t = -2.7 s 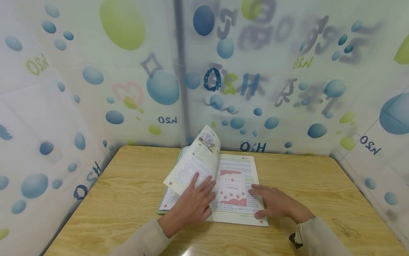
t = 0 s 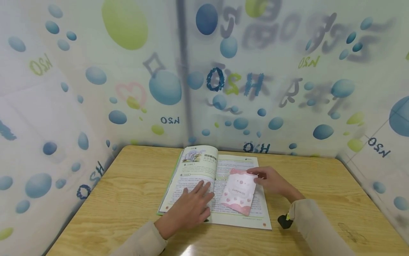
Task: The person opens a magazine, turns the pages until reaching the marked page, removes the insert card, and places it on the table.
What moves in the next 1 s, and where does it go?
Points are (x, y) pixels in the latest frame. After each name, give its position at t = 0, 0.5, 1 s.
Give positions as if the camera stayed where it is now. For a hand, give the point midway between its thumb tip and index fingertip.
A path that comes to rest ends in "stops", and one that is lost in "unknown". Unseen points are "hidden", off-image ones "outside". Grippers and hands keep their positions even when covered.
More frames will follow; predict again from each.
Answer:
pink and white card: (239, 191) (250, 187) (277, 186)
right hand: (247, 176) (258, 168) (283, 168)

